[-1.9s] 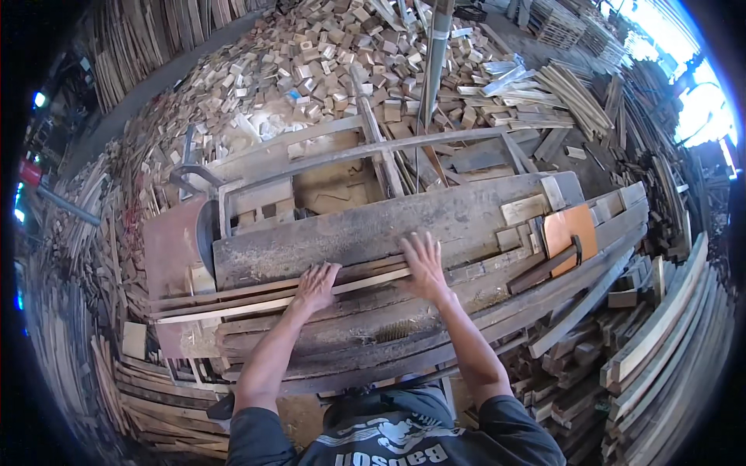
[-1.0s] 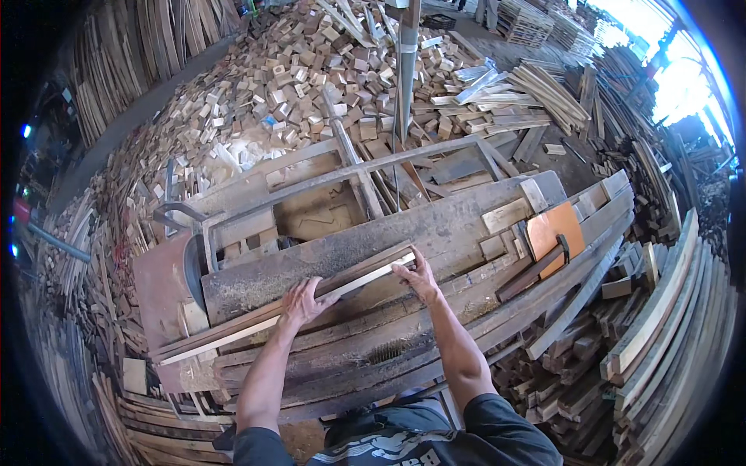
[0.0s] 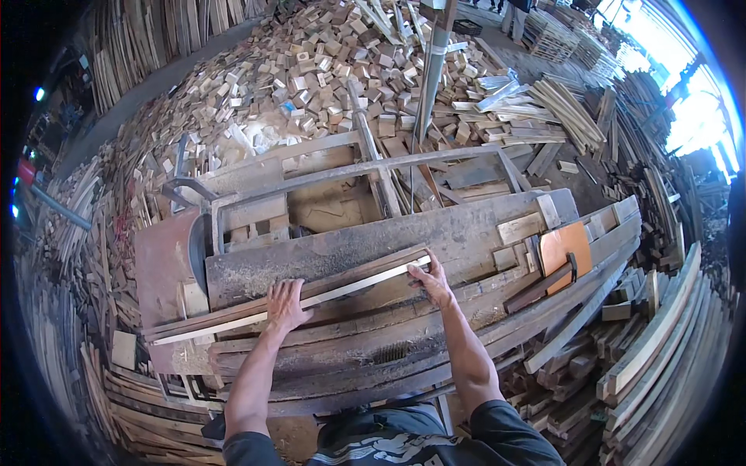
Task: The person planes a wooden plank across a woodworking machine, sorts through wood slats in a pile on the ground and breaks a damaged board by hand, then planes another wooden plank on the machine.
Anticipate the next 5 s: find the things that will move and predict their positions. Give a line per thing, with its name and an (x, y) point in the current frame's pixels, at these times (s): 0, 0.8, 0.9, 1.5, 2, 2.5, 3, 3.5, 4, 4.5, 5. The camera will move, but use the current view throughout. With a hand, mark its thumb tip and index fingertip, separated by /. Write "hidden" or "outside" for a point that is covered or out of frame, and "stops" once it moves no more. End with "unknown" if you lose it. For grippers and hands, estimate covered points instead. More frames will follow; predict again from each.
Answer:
bundle of grey-brown wooden planks: (289, 303) (318, 295) (334, 292) (378, 288) (367, 285) (368, 273) (367, 263) (382, 269) (380, 285) (365, 320) (359, 184)
wooden sliding saw table: (408, 295) (408, 295) (408, 295) (408, 295) (383, 293) (381, 285) (390, 286) (396, 292) (407, 292) (407, 276) (407, 276)
left hand: (312, 311)/(300, 280) (337, 308)/(324, 273) (361, 306)/(351, 271) (435, 293)/(421, 270) (435, 283)/(419, 256) (322, 288)/(311, 295) (329, 286)/(322, 294) (348, 301)/(331, 292) (325, 326)/(321, 288) (347, 406)/(322, 378) (355, 368)/(334, 333)
right hand: (409, 267)/(422, 249) (443, 291)/(462, 274) (441, 317)/(460, 299) (425, 340)/(436, 324) (435, 335)/(442, 323) (439, 327)/(446, 319) (435, 318)/(442, 313) (442, 321)/(448, 319) (438, 329)/(442, 323) (465, 322)/(430, 314) (402, 379)/(412, 334)

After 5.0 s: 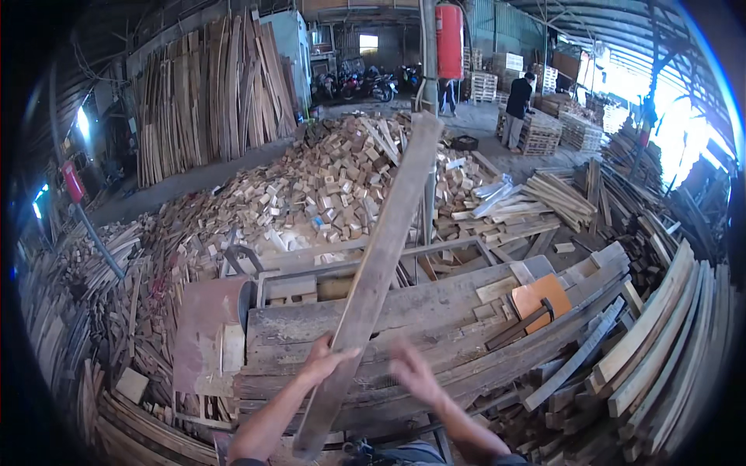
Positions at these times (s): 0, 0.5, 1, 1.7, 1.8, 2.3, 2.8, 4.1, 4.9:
bundle of grey-brown wooden planks: (375, 274) (363, 271) (352, 201) (383, 144) (383, 144) (383, 144) hidden hidden hidden
left hand: (358, 352)/(346, 336) (355, 324)/(357, 323) (342, 218)/(341, 220) (290, 397)/(284, 392) (287, 397)/(282, 388) (314, 451)/(310, 439) outside outside outside
right hand: (392, 366)/(401, 341) (358, 433)/(376, 404) (360, 295)/(372, 280) (326, 373)/(322, 367) (331, 389)/(328, 382) (313, 464)/(309, 460) outside outside outside

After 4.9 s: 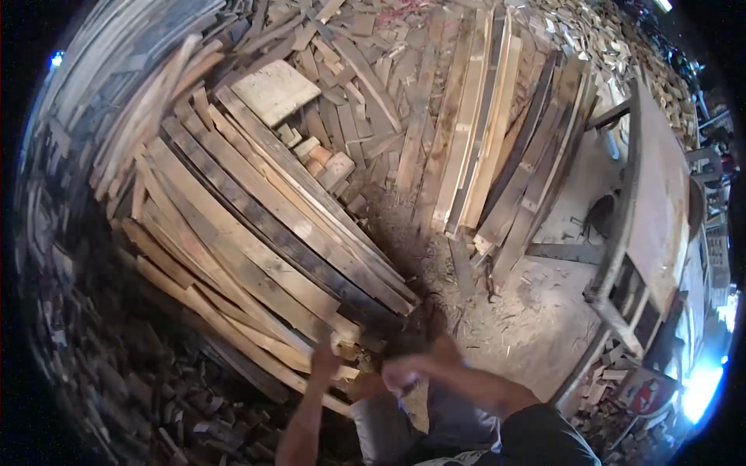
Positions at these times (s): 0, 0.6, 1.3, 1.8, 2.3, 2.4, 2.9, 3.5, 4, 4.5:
bundle of tan wooden slats: (429, 122) (424, 110) (433, 142) (427, 157) (422, 165) (423, 169) (422, 167) (416, 167) (420, 163) (421, 169)
left hand: (343, 358)/(331, 345) (306, 273)/(282, 261) (338, 260)/(323, 247) (418, 222)/(407, 215) (410, 226)/(406, 215) (412, 226)/(409, 216) (408, 226)/(419, 230) (396, 223)/(414, 229) (401, 225)/(418, 231) (403, 228)/(414, 233)
right hand: (387, 377)/(386, 375) (401, 181)/(414, 172) (428, 194)/(429, 188) (430, 233)/(436, 233) (411, 251)/(418, 250) (412, 251)/(418, 251) (407, 253)/(415, 252) (437, 214)/(453, 203) (439, 211)/(447, 199) (438, 240)/(446, 224)

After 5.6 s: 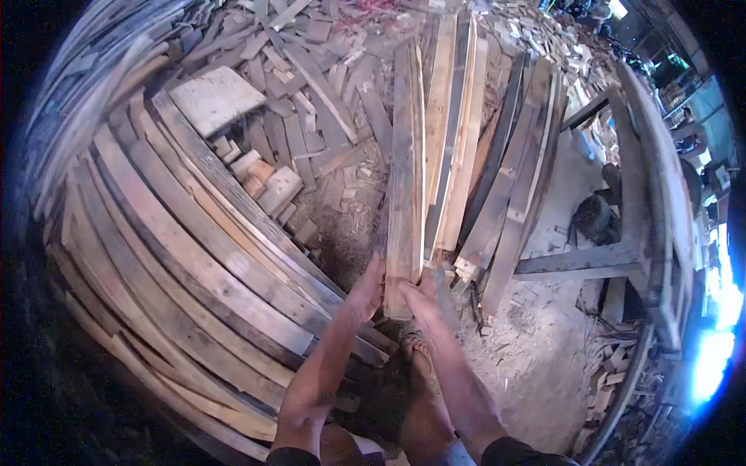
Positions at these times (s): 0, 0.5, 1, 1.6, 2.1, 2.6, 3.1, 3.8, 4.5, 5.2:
bundle of tan wooden slats: (406, 181) (447, 292) (605, 416) hidden hidden hidden hidden (704, 277) stops
left hand: (376, 255)/(403, 264) (373, 332)/(418, 344) (586, 408)/(595, 413) unknown
right hand: (394, 281)/(408, 265) outside/(470, 444) unknown

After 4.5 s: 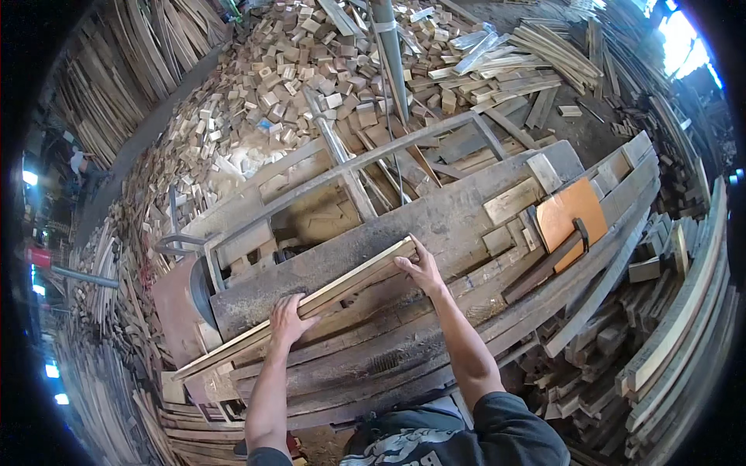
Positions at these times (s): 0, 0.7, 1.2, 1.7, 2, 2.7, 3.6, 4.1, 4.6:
bundle of tan wooden slats: (301, 312) (299, 312) (301, 311) (301, 309) (331, 301) (385, 292) (343, 309) (351, 308) (346, 312)
wooden sliding saw table: (408, 291) (408, 291) (408, 291) (408, 291) (408, 291) (408, 291) (397, 304) (405, 288) (391, 300)
left hand: (317, 319)/(302, 295) (307, 325)/(291, 305) (306, 324)/(291, 305) (306, 322)/(291, 305) (323, 321)/(313, 299) (403, 300)/(400, 274) (311, 307)/(306, 311) (310, 309)/(305, 313) (306, 331)/(288, 319)
right hand: (397, 260)/(411, 236) (401, 256)/(411, 235) (402, 254)/(409, 234) (404, 253)/(410, 234) (428, 288)/(443, 262) (417, 337)/(430, 317) (434, 322)/(445, 313) (431, 324)/(442, 316) (437, 318)/(443, 312)

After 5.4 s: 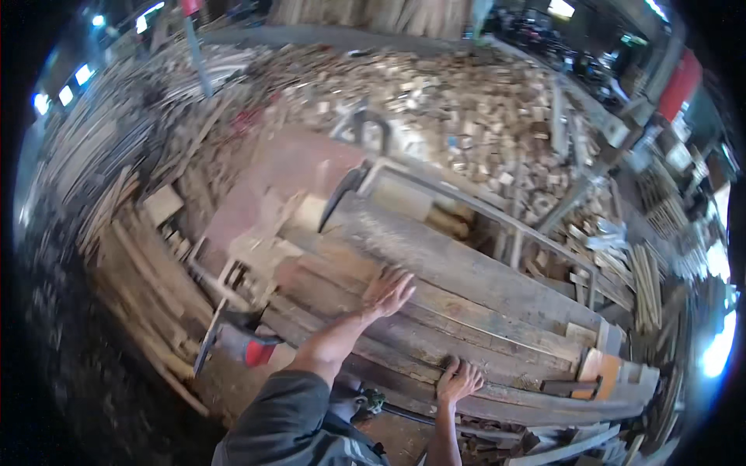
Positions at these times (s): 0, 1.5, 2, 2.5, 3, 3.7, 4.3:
bundle of tan wooden slats: (425, 303) (448, 311) (455, 309) (453, 315) (447, 317) (461, 344) (612, 276)
wooden sliding saw table: (443, 320) (472, 339) (477, 341) (481, 344) (480, 338) (518, 349) (518, 349)
left hand: (411, 290)/(406, 274) (389, 293)/(389, 280) (394, 291)/(392, 277) (395, 294)/(392, 281) (386, 309)/(394, 282) (381, 360)/(380, 330) (550, 330)/(549, 302)
right hand: (457, 361)/(460, 364) (444, 358)/(445, 361) (446, 357)/(447, 359) (444, 365)/(446, 366) (439, 365)/(441, 367) (498, 363)/(477, 345) (446, 388)/(482, 371)

